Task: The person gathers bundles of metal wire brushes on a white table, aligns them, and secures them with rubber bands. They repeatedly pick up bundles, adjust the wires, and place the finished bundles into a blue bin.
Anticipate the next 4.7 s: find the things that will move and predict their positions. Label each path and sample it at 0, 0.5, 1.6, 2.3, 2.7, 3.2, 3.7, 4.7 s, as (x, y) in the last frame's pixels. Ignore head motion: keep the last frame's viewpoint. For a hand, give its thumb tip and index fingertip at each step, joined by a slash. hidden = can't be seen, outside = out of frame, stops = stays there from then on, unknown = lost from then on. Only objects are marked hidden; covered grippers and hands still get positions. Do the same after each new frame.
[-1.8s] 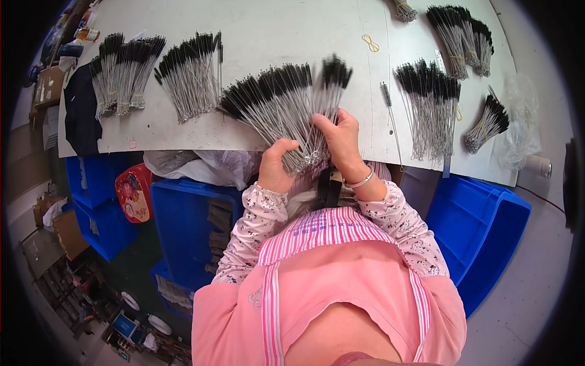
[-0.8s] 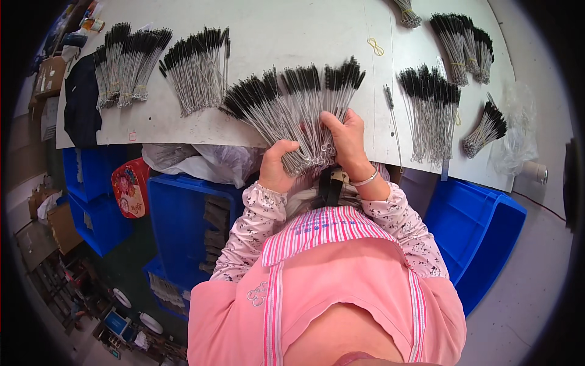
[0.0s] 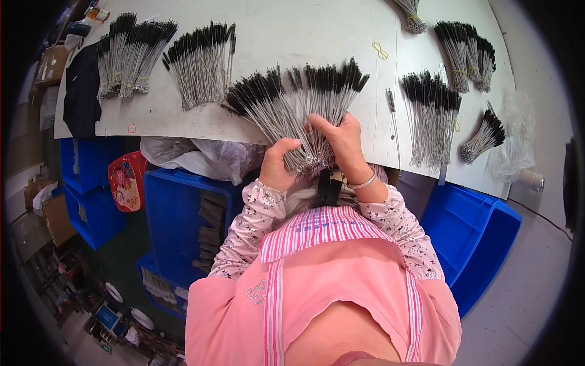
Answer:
bundle of black-tipped wire brushes: (298, 113) (294, 113) (298, 115) (289, 116) (279, 117) (268, 119) stops
left hand: (294, 142)/(308, 128) (286, 142)/(300, 125) (280, 138)/(297, 125) (282, 142)/(295, 122) (281, 140)/(298, 123) (278, 140)/(295, 126) (280, 139)/(297, 123) (278, 142)/(294, 132)
right hand: (318, 120)/(319, 115) (315, 118)/(321, 111) (321, 117)/(330, 113) (327, 113)/(344, 100) (328, 110)/(353, 88) (315, 109)/(319, 99) (351, 94)/(375, 81) (320, 102)/(325, 102)

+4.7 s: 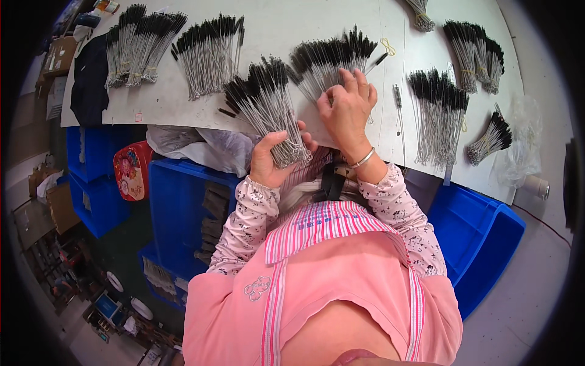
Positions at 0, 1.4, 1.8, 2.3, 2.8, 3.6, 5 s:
bundle of black-tipped wire brushes: (271, 112) (279, 102) (279, 104) (274, 98) (280, 97) (286, 98) (296, 94)
left hand: (283, 133)/(299, 123) (299, 141)/(302, 127) (298, 143)/(300, 128) (299, 137)/(299, 125) (304, 141)/(298, 120) (298, 138)/(296, 119) (297, 128)/(298, 116)
right hand: (327, 96)/(332, 96) (304, 116)/(307, 111) (309, 105)/(304, 108) (299, 99)/(299, 102) (303, 98)/(301, 97) (304, 101)/(306, 100) (303, 99)/(302, 96)

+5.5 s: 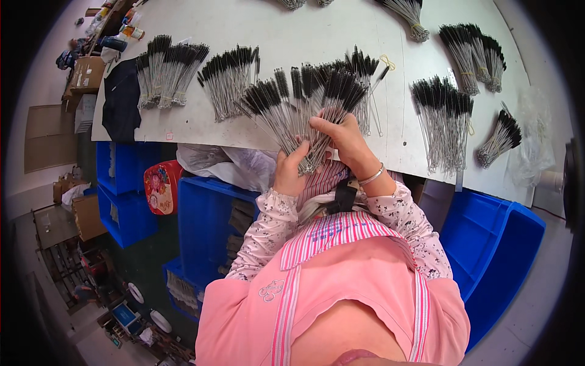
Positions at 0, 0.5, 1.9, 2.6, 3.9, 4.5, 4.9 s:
bundle of black-tipped wire brushes: (304, 113) (305, 114) (323, 112) (324, 112) (318, 113) (318, 119) (296, 118)
left hand: (309, 146)/(312, 135) (303, 139)/(310, 134) (325, 149)/(314, 128) (315, 139)/(313, 135) (314, 141)/(310, 127) (329, 153)/(319, 130) (320, 157)/(313, 134)
right hand: (314, 121)/(314, 118) (318, 115)/(319, 114) (321, 114)/(319, 109) (324, 110)/(317, 107) (319, 117)/(319, 108) (313, 118)/(320, 116) (322, 111)/(336, 112)

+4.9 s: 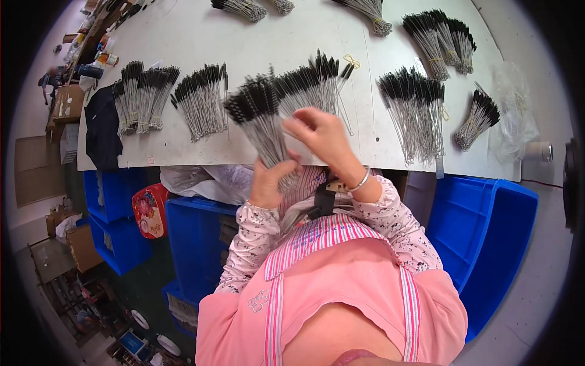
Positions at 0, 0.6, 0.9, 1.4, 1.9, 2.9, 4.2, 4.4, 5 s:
bundle of black-tipped wire brushes: (265, 130) (276, 126) (285, 114) (284, 110) (269, 116) (317, 103) (298, 104) (301, 101) (285, 113)
left hand: (292, 165)/(284, 143) (295, 144)/(278, 132) (304, 135)/(289, 122) (307, 128)/(305, 116) (283, 120)/(299, 116) (315, 121)/(331, 115) (325, 96)/(306, 75) (327, 95)/(312, 72) (304, 94)/(289, 57)
right hand: (287, 120)/(303, 119) (320, 101)/(330, 99) (304, 110)/(309, 102) (295, 106)/(302, 104) (281, 153)/(291, 120) (331, 139)/(332, 127) (261, 72)/(270, 75) (265, 64)/(267, 75) (254, 109)/(256, 88)

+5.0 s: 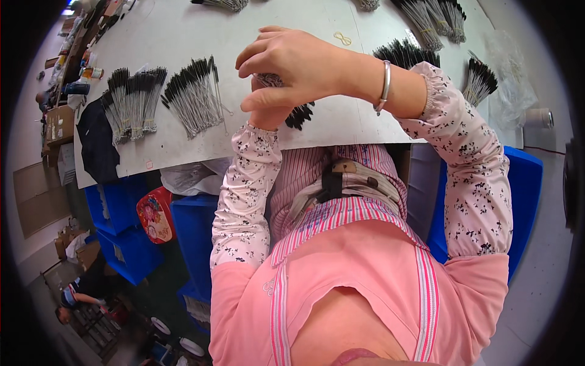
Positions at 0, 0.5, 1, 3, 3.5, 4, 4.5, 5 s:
bundle of black-tipped wire brushes: (282, 96) (293, 100) (291, 103) (284, 111) (291, 127) (299, 136) (279, 129) (286, 127)
yellow rubber band: (342, 38) (342, 38) (342, 38) (289, 76) (291, 80) (293, 85) (291, 85) (292, 93)
left hand: (299, 75)/(279, 40) (297, 82)/(286, 51) (297, 77)/(281, 51) (293, 105)/(295, 83) (295, 126)/(300, 105) (304, 140)/(313, 117) (280, 120)/(291, 92) (291, 119)/(292, 102)
right hand: (249, 95)/(249, 74) (245, 86)/(252, 74) (262, 89)/(263, 78) (299, 80)/(304, 79) (297, 76)/(296, 78) (291, 78)/(294, 83) (297, 76)/(289, 63) (296, 92)/(293, 79)

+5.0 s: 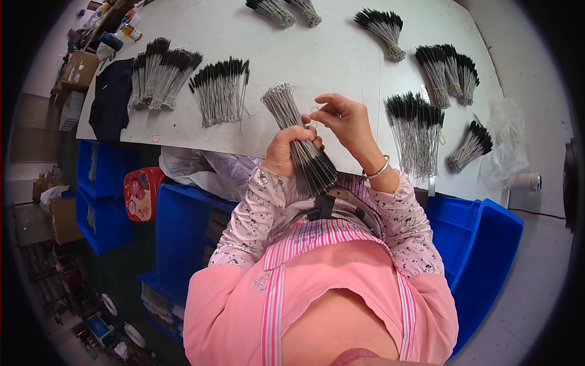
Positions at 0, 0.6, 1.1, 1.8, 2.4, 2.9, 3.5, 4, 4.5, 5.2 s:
bundle of black-tipped wire brushes: (299, 139) (300, 141) (294, 142) (298, 140) (295, 150) (319, 167) (295, 127) (298, 139) (275, 120) (305, 117)
yellow rubber band: (314, 111) (316, 107) (317, 107) (312, 123) (335, 102) (314, 139) (310, 97) (319, 130) (274, 112) (296, 99)
left hand: (306, 133)/(310, 120) (307, 135)/(318, 115) (301, 138)/(312, 113) (308, 136)/(310, 123) (301, 168)/(317, 136) (318, 183)/(330, 152) (305, 128)/(295, 110) (300, 146)/(303, 127) (288, 124)/(280, 105) (317, 109)/(296, 93)
right hand: (316, 112)/(316, 100) (324, 105)/(323, 99) (323, 112)/(322, 109) (314, 127)/(319, 125) (332, 106)/(328, 76) (313, 142)/(311, 116) (338, 80)/(331, 62) (307, 127)/(322, 101) (312, 119)/(323, 129) (305, 94)/(303, 69)

